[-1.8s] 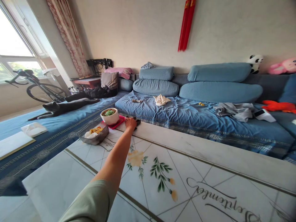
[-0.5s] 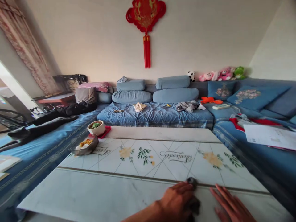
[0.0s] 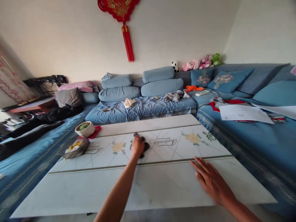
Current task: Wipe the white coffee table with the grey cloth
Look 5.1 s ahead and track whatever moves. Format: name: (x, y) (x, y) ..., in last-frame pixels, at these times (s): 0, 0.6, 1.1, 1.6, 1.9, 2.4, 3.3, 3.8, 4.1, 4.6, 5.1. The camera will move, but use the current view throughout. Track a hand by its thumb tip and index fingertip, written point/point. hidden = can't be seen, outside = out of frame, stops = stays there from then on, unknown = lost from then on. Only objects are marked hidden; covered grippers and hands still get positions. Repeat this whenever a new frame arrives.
grey cloth: (143, 146) (117, 165) (153, 195) (177, 165) (150, 177) (157, 157) (141, 176) (155, 135) (159, 180) (151, 135) (124, 173)
left hand: (142, 144)/(142, 138) (117, 160)/(117, 152) (149, 195)/(157, 175) (172, 165)/(174, 153) (147, 175)/(152, 161) (153, 157)/(156, 146) (137, 176)/(140, 162) (154, 133)/(153, 130) (152, 180)/(159, 165) (149, 134)/(149, 129) (125, 172)/(129, 158)

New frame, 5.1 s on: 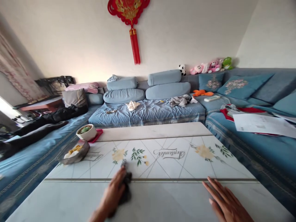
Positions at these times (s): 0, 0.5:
grey cloth: (125, 186) (183, 161)
left hand: (125, 185)/(130, 168) (180, 163)/(181, 152)

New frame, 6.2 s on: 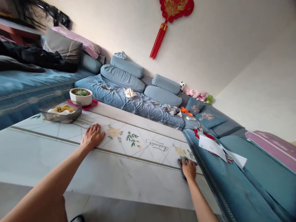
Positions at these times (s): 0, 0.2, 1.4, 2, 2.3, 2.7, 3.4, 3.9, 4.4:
grey cloth: hidden (143, 147) (180, 195) (179, 196) (133, 184) (166, 190) (146, 183) (164, 189) (149, 194)

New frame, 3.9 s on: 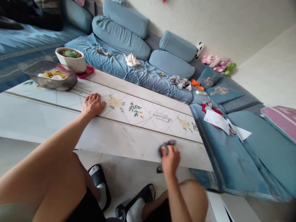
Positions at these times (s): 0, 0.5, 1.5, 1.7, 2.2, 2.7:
grey cloth: (165, 152) (151, 155) (150, 148) (106, 140) (186, 152) (135, 123)
right hand: (164, 147)/(164, 148) (152, 153)/(152, 152) (146, 148)/(148, 148) (100, 142)/(103, 141) (183, 139)/(185, 146) (134, 122)/(134, 116)

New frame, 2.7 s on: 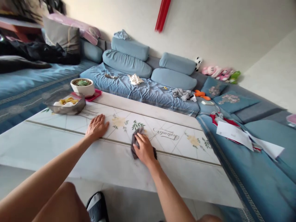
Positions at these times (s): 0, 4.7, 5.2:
grey cloth: (138, 142) (219, 207) (211, 201)
right hand: (137, 142)/(137, 135) (225, 194)/(221, 186) (215, 189)/(211, 179)

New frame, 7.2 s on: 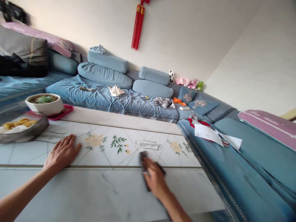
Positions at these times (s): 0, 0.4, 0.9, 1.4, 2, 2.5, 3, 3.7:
grey cloth: (148, 166) (167, 132) (83, 133) (137, 135) (179, 137) (195, 192) (140, 197) (141, 197)
right hand: (145, 171)/(139, 161) (161, 128)/(161, 127) (79, 138)/(78, 132) unknown

